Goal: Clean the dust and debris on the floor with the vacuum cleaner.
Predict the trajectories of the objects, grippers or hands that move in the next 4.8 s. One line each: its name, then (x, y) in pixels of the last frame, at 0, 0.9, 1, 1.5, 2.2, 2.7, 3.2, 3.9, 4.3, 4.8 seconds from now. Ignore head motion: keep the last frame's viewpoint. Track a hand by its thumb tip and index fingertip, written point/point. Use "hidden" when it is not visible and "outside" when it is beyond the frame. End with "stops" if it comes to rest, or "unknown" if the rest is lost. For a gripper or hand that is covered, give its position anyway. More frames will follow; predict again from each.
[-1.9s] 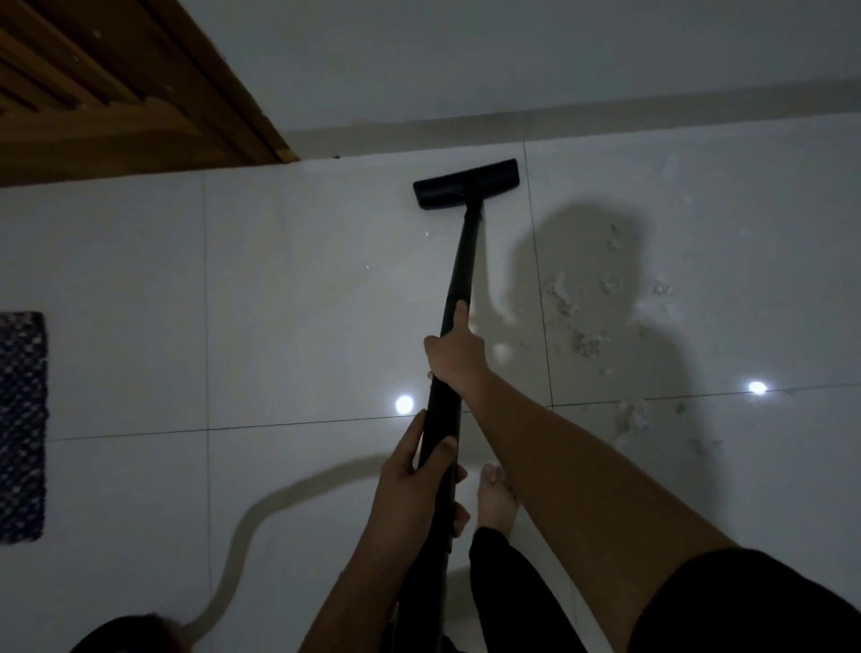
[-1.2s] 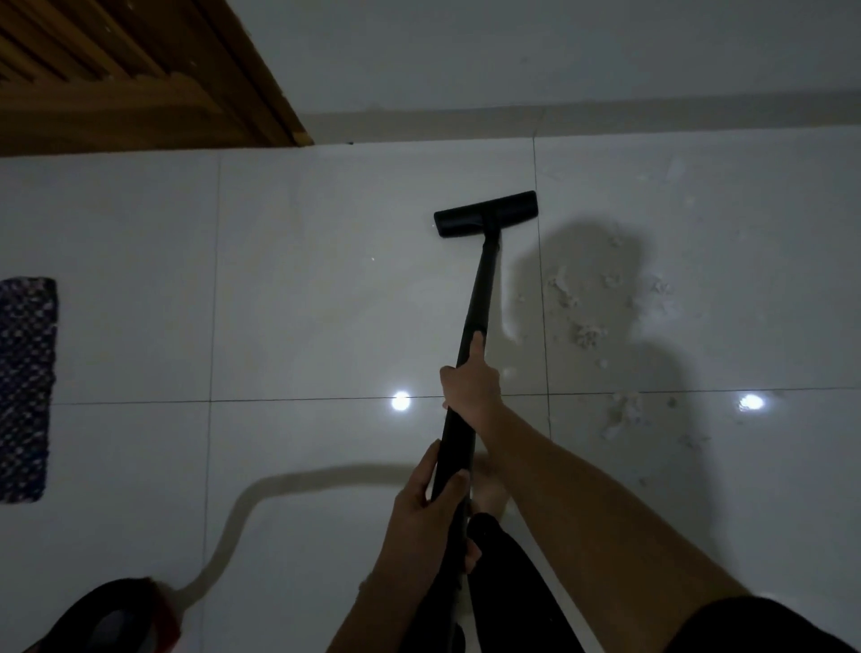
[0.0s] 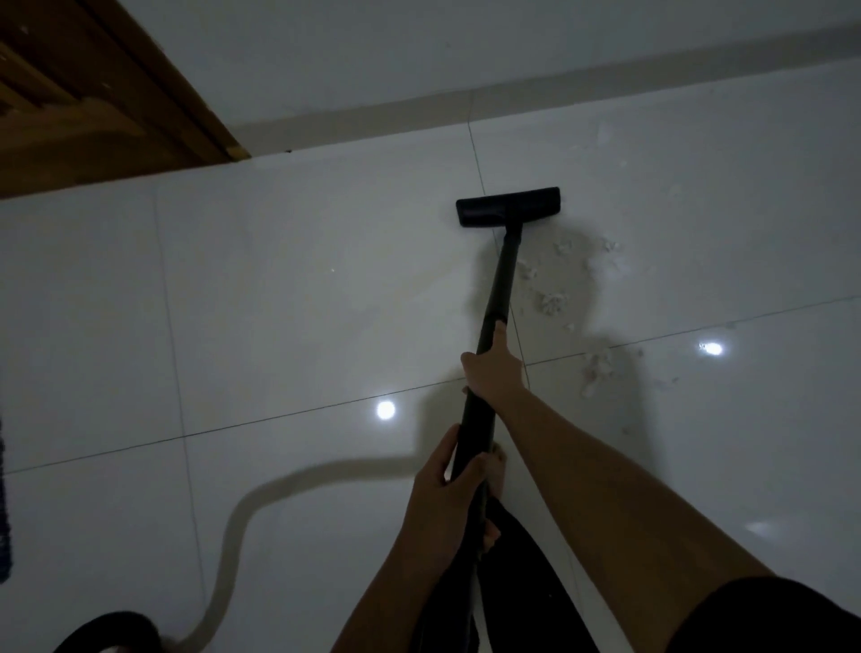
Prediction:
black vacuum wand with hose and floor nozzle: (490, 337) (503, 500) (515, 508) (541, 522) (515, 517) (451, 511) outside outside (555, 621) (625, 577)
left hand: (492, 453)/(482, 417) outside/(494, 616) outside/(507, 624) outside/(519, 630) outside/(498, 622) outside/(438, 620) outside outside outside outside
right hand: (469, 362)/(501, 321) (480, 511)/(514, 456) (490, 518)/(524, 464) (512, 534)/(549, 479) (487, 526)/(521, 474) (433, 518)/(472, 464) (333, 646)/(375, 589) outside/(473, 626) (521, 598)/(563, 562) (580, 552)/(619, 522)

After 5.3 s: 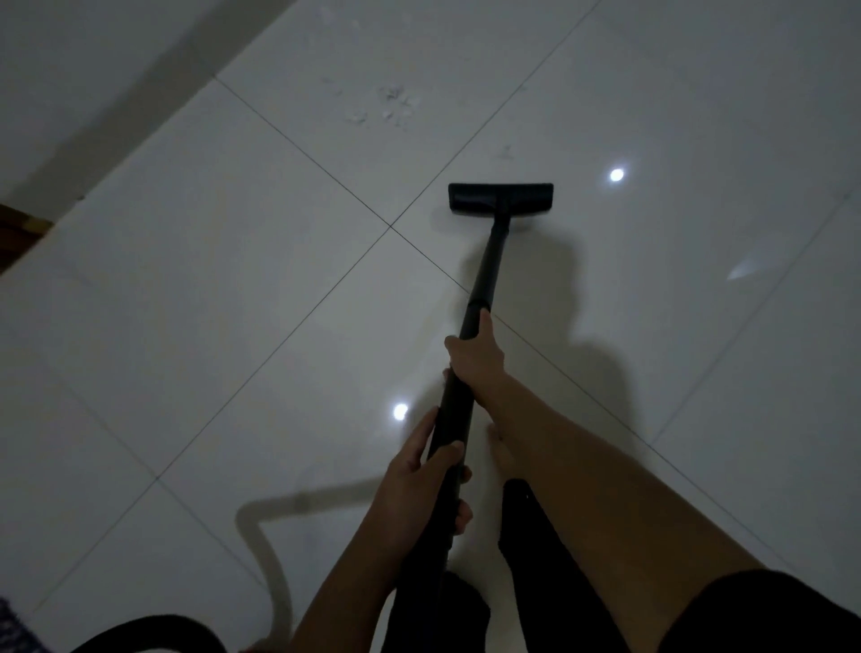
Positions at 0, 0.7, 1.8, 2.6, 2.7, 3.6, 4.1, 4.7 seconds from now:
black vacuum wand with hose and floor nozzle: (474, 323) (496, 287) (480, 110) (497, 108) (497, 134) (396, 229) (390, 248) (376, 184)
left hand: (461, 447)/(444, 401) (499, 385)/(479, 355) (501, 152)/(503, 169) (536, 151)/(529, 134) (540, 183)/(531, 163) (446, 298)/(418, 274) (437, 319)/(409, 299) (411, 236)/(386, 212)
right hand: (451, 344)/(485, 310) (477, 310)/(505, 275) (471, 154)/(485, 122) (492, 150)/(496, 114) (492, 177)/(497, 138) (400, 263)/(408, 223) (394, 281)/(400, 239) (379, 222)/(391, 186)

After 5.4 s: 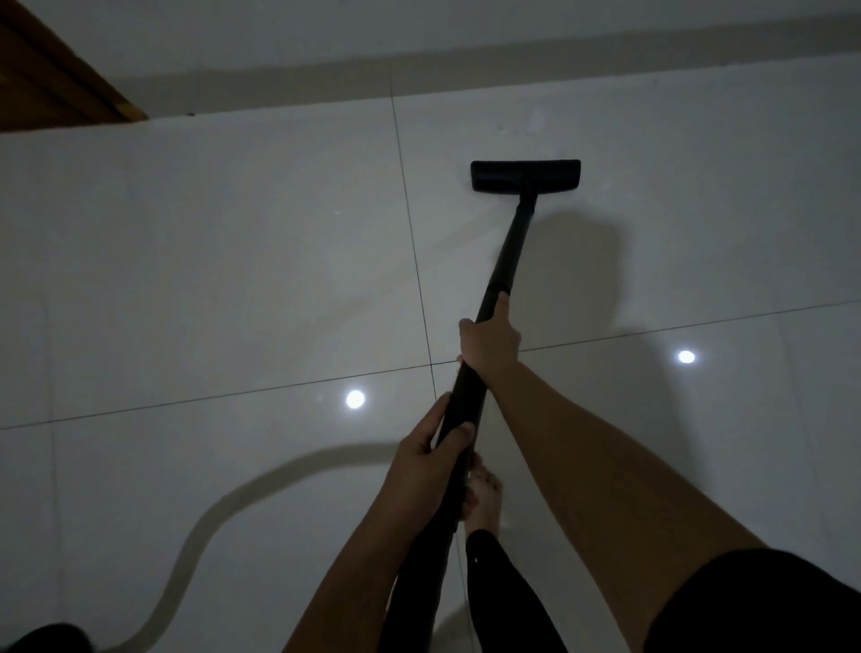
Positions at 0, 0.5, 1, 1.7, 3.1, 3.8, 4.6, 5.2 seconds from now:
black vacuum wand with hose and floor nozzle: (492, 307) (512, 302) (556, 322) (508, 261) (458, 381) (355, 556) (561, 271) (585, 204)
left hand: (472, 424)/(472, 383) (493, 419)/(492, 380) (536, 434)/(517, 389) (492, 365)/(483, 327) (427, 547)/(414, 483) outside (556, 380)/(533, 345) (565, 286)/(549, 261)
right hand: (465, 326)/(504, 292) (488, 322)/(526, 286) (530, 336)/(569, 308) (484, 281)/(519, 252) (433, 395)/(474, 351) (342, 550)/(391, 492) (536, 290)/(567, 257) (558, 227)/(590, 201)

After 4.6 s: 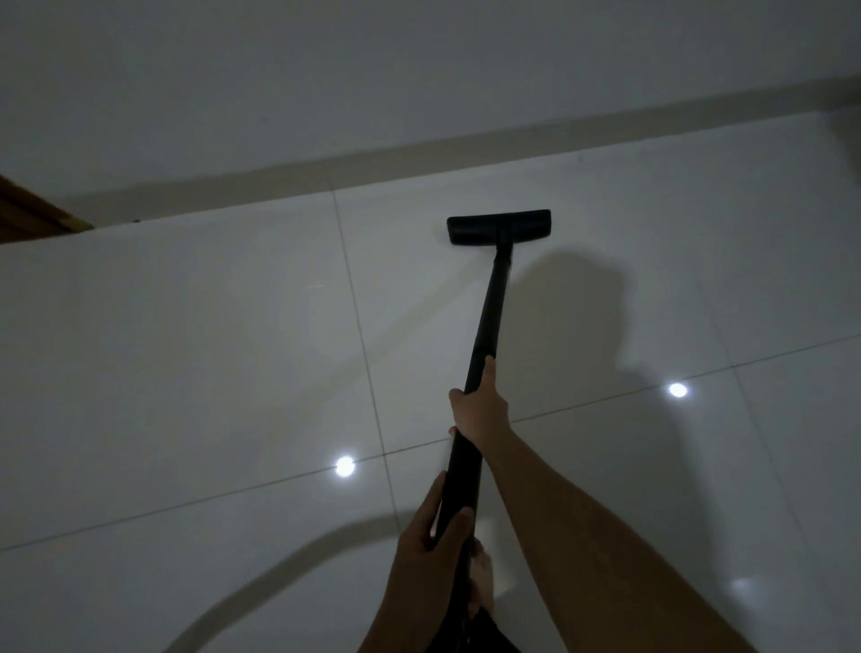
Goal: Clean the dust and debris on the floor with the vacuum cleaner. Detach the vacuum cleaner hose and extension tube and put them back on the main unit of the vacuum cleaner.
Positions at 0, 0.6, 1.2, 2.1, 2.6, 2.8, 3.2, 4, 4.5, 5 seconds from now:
black vacuum wand with hose and floor nozzle: (478, 373) (496, 302) (322, 458) (183, 468) hidden hidden hidden outside outside outside
left hand: (469, 507)/(449, 461) (471, 399)/(460, 368) (200, 572)/(219, 497) outside unknown
right hand: (460, 389)/(492, 350) (478, 321)/(510, 291) (336, 438)/(370, 413) (191, 479)/(188, 437) unknown

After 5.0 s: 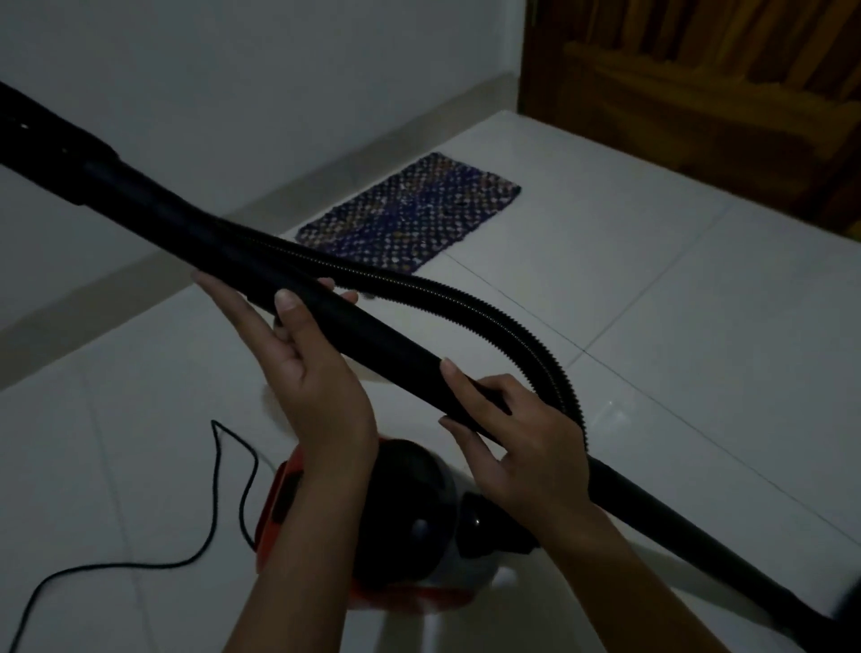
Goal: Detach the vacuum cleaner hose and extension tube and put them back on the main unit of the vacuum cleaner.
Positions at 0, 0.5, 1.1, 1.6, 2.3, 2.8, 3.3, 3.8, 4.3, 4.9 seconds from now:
black vacuum wand with hose and floor nozzle: (430, 380) (419, 451) (407, 457) (437, 443) (411, 401) (406, 394) (419, 390) (276, 37) outside outside
red and black vacuum cleaner main unit: (387, 525) (387, 525) (387, 525) (387, 525) (387, 525) (387, 525) (381, 531) (327, 511) (200, 128) (293, 103)
left hand: (282, 293)/(196, 272) (259, 357)/(115, 369) (255, 396)/(112, 414) (270, 331)/(120, 328) (262, 510)/(254, 495) (285, 512)/(275, 493) (392, 514)/(387, 447) (277, 452)/(296, 389) outside (271, 27)/(273, 19)
right hand: (442, 414)/(449, 348) (452, 481)/(417, 424) (457, 319)/(459, 292) (414, 468)/(467, 316) (421, 439)/(438, 324) (415, 432)/(433, 318) (429, 431)/(430, 314) (268, 124)/outside outside outside

